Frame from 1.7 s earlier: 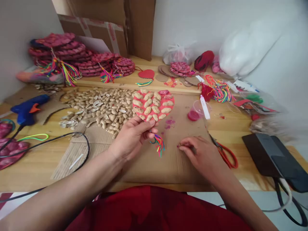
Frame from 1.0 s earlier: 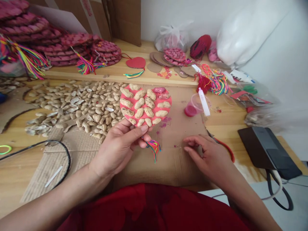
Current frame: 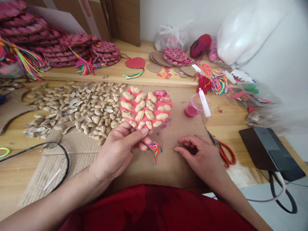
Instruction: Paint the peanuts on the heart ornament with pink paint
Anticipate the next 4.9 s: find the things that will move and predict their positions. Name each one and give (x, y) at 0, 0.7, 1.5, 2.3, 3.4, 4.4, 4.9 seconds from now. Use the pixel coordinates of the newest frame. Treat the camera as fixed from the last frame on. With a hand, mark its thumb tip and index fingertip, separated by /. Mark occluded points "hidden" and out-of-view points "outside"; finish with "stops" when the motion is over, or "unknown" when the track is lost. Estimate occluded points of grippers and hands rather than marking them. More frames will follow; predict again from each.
red heart ornament with peanut shells and tassel: (146, 107) (146, 107) (145, 109) (155, 118) (154, 118) (157, 119) (157, 120)
white paint pen with pink tip: (205, 103) (205, 103) (205, 103) (205, 103) (232, 94) (208, 101) (205, 102)
left hand: (150, 130)/(148, 128) (150, 130)/(147, 128) (149, 129)/(148, 127) (158, 138)/(155, 136) (158, 135)/(155, 134) (162, 133)/(159, 134) (162, 134)/(159, 134)
right hand: (177, 147)/(180, 144) (202, 133)/(202, 136) (200, 140)/(200, 139) (219, 114)/(223, 119) (231, 107)/(231, 94) (208, 99)/(208, 102) (206, 99)/(206, 102)

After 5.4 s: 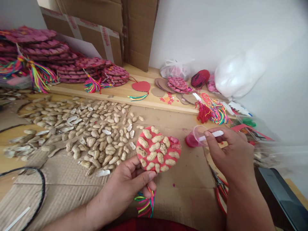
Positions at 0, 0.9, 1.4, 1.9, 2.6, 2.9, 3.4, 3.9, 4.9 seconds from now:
red heart ornament with peanut shells and tassel: (158, 150) (155, 147) (155, 147) (153, 146) stops
white paint pen with pink tip: (209, 136) (222, 149) (201, 153) (202, 154) (199, 154) (196, 155) (198, 154) (201, 154) (201, 153)
left hand: (161, 171)/(157, 169) (157, 165)/(154, 164) (157, 167)/(154, 165) (156, 165)/(153, 166) stops
right hand: (207, 133)/(208, 134) (216, 150)/(218, 145) (195, 155)/(196, 151) (196, 155)/(196, 151) (194, 157)/(194, 152) (191, 158)/(191, 153) (192, 155)/(192, 152) (194, 155)/(194, 153) (195, 154)/(195, 152)

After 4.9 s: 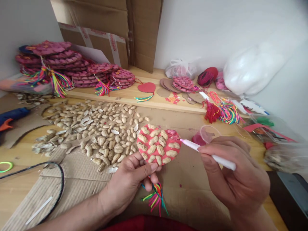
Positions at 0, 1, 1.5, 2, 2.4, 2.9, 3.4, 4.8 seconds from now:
red heart ornament with peanut shells and tassel: (158, 145) (159, 145) (161, 149) stops
white paint pen with pink tip: (208, 153) (217, 151) (225, 137) (219, 136) (218, 137) (254, 141) (233, 151) (240, 154)
left hand: (161, 163)/(160, 166) (161, 164)/(159, 165) (162, 169)/(159, 170) stops
right hand: (202, 154)/(201, 152) (213, 152)/(213, 149) (225, 134)/(225, 135) (217, 133)/(217, 133) (216, 134)/(216, 134) (249, 139)/(251, 136) (236, 151)/(234, 149) (242, 154)/(240, 152)

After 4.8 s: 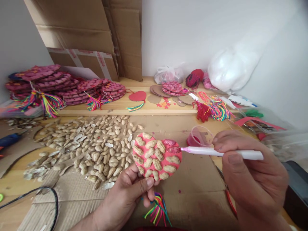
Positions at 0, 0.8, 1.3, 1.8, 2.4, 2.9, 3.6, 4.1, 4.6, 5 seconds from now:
white paint pen with pink tip: (222, 153) (224, 153) (230, 154) (229, 154) (230, 155) (227, 154) (223, 152) (220, 154) (211, 155) (208, 155)
right hand: (225, 152)/(221, 151) (228, 153)/(223, 152) (236, 154)/(230, 153) (235, 154)/(230, 153) (236, 154)/(228, 152) (235, 153)/(227, 152) (227, 152)/(225, 151) (219, 155)/(218, 153) (208, 157)/(209, 154) (205, 159)/(205, 155)

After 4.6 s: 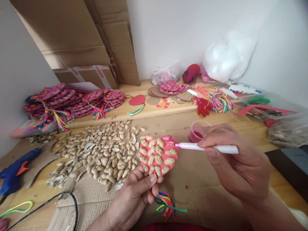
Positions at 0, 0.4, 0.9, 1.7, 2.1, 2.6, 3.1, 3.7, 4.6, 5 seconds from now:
white paint pen with pink tip: (207, 148) (205, 148) (208, 146) (212, 142) (212, 145) (203, 145) (227, 127) (208, 130) (211, 130) (213, 129)
left hand: (160, 175)/(156, 175) (159, 174)/(156, 174) (160, 174)/(158, 175) (160, 175)/(158, 174) (160, 173)/(158, 174) (162, 171)/(160, 172) stops
right hand: (206, 150)/(204, 146) (203, 152)/(201, 148) (207, 147)/(205, 144) (213, 143)/(210, 141) (210, 146)/(207, 144) (199, 149)/(196, 146) (226, 124)/(226, 123) (206, 127)/(207, 127) (207, 127)/(210, 128) (219, 130)/(218, 126)

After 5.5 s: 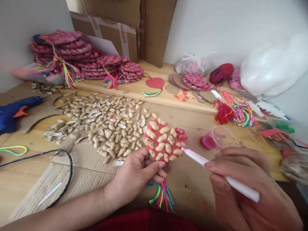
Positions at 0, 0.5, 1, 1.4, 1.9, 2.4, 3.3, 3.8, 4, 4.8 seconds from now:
white paint pen with pink tip: (226, 151) (205, 162) (205, 162) (206, 162) (205, 162) (205, 161) (210, 164) (209, 165) (208, 165) (213, 163)

